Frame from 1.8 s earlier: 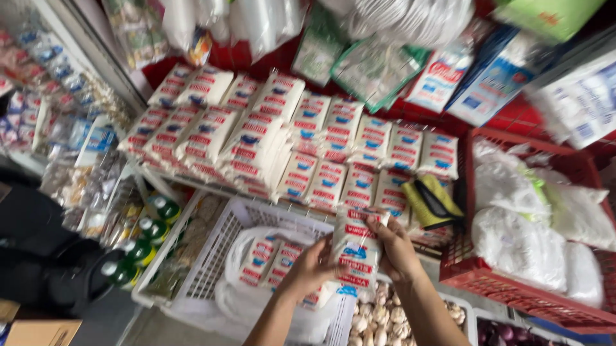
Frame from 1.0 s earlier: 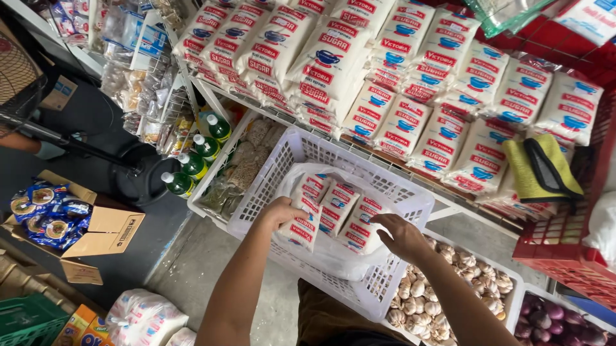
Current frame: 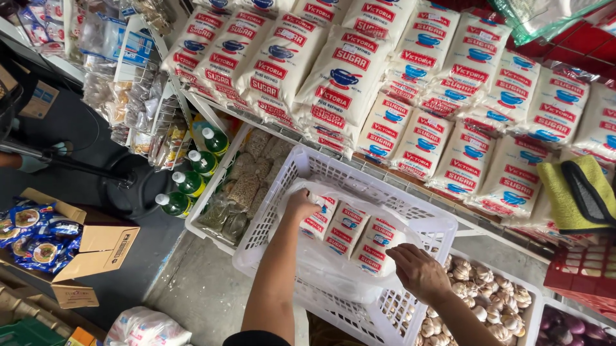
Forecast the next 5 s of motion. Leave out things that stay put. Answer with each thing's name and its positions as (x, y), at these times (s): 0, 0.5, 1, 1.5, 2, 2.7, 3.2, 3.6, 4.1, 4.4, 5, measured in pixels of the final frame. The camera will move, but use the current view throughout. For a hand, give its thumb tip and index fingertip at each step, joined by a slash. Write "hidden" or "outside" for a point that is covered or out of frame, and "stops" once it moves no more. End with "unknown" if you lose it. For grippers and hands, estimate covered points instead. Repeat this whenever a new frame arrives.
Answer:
small Victoria sugar packet: (512, 87) (512, 87) (512, 87) (512, 87) (512, 87) (512, 87) (512, 87) (512, 87) (517, 82) (541, 101) (548, 190)
yellow cloth with black trim: (578, 195) (578, 195) (578, 195) (578, 195) (578, 195) (563, 179) (524, 167) (516, 163) (525, 166) (534, 171) (591, 218)
left hand: (319, 210)/(312, 195) (334, 208)/(326, 192) (329, 207)/(322, 193) (357, 229)/(348, 204) (366, 220)/(361, 204) (498, 168)/(516, 137) (478, 137)/(523, 69) (474, 134)/(523, 71) (499, 117)/(529, 72) (529, 90)/(514, 63) (478, 167)/(503, 153)
right hand: (395, 266)/(388, 250) (394, 263)/(389, 250) (394, 261)/(389, 248) (392, 260)/(388, 249) (392, 255)/(387, 242) (523, 190)/(543, 160) (497, 171)/(515, 150) (499, 163)/(508, 152) (501, 169)/(513, 154) (504, 185)/(520, 159) (570, 234)/(599, 200)

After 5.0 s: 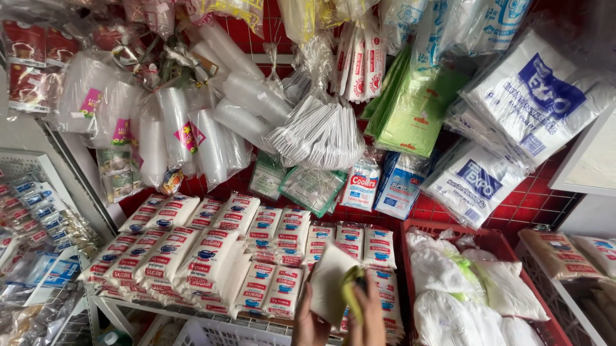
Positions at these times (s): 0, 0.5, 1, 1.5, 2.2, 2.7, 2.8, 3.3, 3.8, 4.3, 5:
small Victoria sugar packet: (332, 284) (354, 300) (365, 296) (335, 311) (361, 284) (361, 314) (358, 308) (326, 310) (321, 315) outside outside
yellow cloth with black trim: (354, 291) (372, 259) (345, 285) (365, 315) (338, 300) (373, 254) (378, 259) (411, 299) (403, 298) stops
left hand: (303, 286)/(322, 275) (348, 310)/(353, 275) (380, 335)/(364, 281) (314, 311)/(322, 296) (329, 304)/(345, 281) (335, 290)/(364, 284) (328, 288)/(358, 280) (299, 301)/(323, 287) (301, 301)/(311, 291) outside outside
right hand: (354, 307)/(357, 281) (376, 262)/(375, 240) (385, 297)/(364, 284) (362, 299)/(347, 292) (335, 314)/(345, 279) (376, 261)/(375, 245) (380, 263)/(377, 247) (365, 283)/(369, 269) (337, 299)/(329, 296) (298, 345)/(300, 343) outside

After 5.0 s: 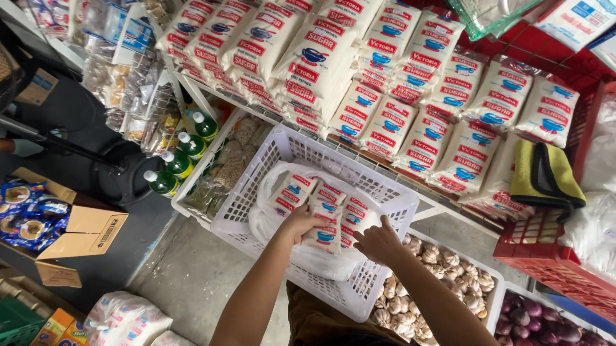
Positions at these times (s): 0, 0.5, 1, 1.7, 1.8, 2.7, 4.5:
small Victoria sugar packet: (325, 221) (353, 220) (361, 219) (367, 211) (371, 213) (361, 224) (361, 224)
small Victoria sugar packet: (549, 112) (549, 112) (549, 112) (549, 112) (549, 112) (549, 112) (545, 90)
left hand: (328, 221)/(324, 211) (357, 219)/(355, 203) (362, 221)/(356, 203) (354, 212)/(349, 190) (360, 212)/(356, 191) (367, 227)/(368, 201) (574, 123)/(584, 72)
right hand: (357, 245)/(357, 235) (377, 252)/(375, 248) (379, 249)/(376, 248) (375, 244)/(374, 244) (376, 244)/(375, 244) (377, 243)/(374, 238) unknown

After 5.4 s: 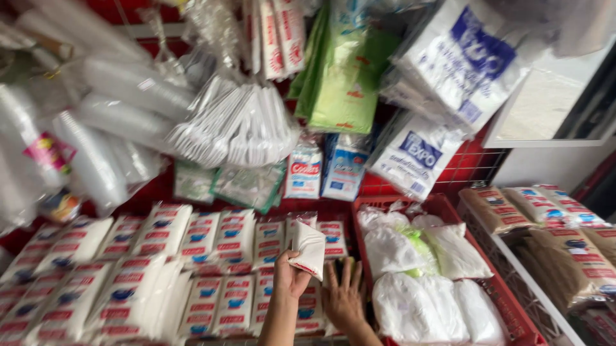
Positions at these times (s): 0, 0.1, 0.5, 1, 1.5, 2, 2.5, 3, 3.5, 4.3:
small Victoria sugar packet: (308, 249) (296, 263) (258, 316) (270, 319) (275, 339) (297, 332) outside outside outside outside
yellow cloth with black trim: (344, 272) (343, 274) (336, 275) outside (280, 299) outside (320, 304) outside (278, 299) (342, 287)
left hand: (297, 251)/(303, 239) (280, 269)/(288, 251) (212, 329)/(244, 296) outside/(255, 318) outside/(257, 307) (229, 344)/(243, 297) outside/(259, 311) outside/(260, 318) outside/(274, 320) outside/(240, 340)
right hand: (323, 288)/(331, 260) (322, 290)/(328, 263) (330, 283)/(326, 266) outside (283, 308)/(284, 282) (311, 331)/(292, 324) (335, 296)/(320, 280) outside (280, 299)/(275, 280) (263, 330)/(256, 330)

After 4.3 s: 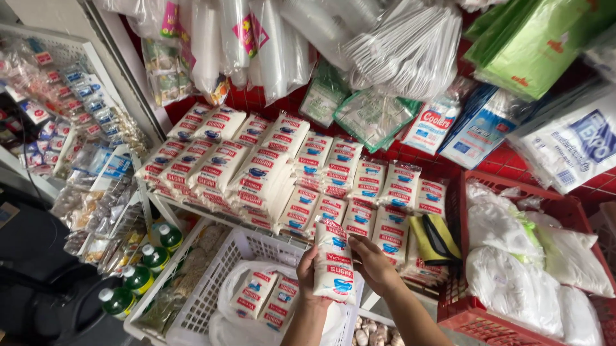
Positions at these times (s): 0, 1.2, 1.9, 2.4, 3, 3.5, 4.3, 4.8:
small Victoria sugar packet: (334, 261) (284, 303) (293, 301) (291, 304) (293, 304) (289, 289) stops
left hand: (313, 247)/(335, 238) (283, 304)/(284, 303) (296, 295)/(286, 287) (292, 305)/(283, 286) (288, 291)/(281, 291) (304, 299)/(304, 281) (333, 318)/(332, 296) (331, 318)/(334, 295)
right hand: (352, 240)/(343, 238) (333, 331)/(327, 322) stops

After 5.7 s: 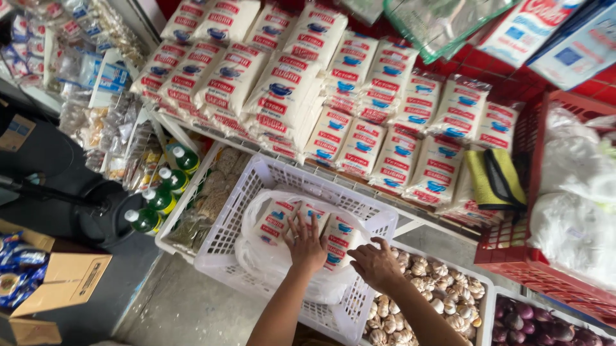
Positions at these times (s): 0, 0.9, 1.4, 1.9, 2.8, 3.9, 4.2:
small Victoria sugar packet: (460, 108) (460, 108) (460, 108) (462, 98) (382, 171) (305, 193) (311, 187)
yellow cloth with black trim: (496, 179) (482, 162) (483, 159) (481, 156) (357, 172) (355, 199) (290, 212)
left hand: (326, 237)/(312, 213) (441, 189)/(453, 153) (475, 116)/(469, 84) (467, 111)/(462, 84) (333, 166)/(366, 159) (284, 156)/(320, 165) (282, 160)/(321, 170)
right hand: (351, 263)/(349, 252) (457, 169)/(478, 144) (456, 166)/(477, 142) (457, 165)/(474, 140) (336, 186)/(340, 150) (352, 193)/(367, 178) (270, 218)/(284, 187)

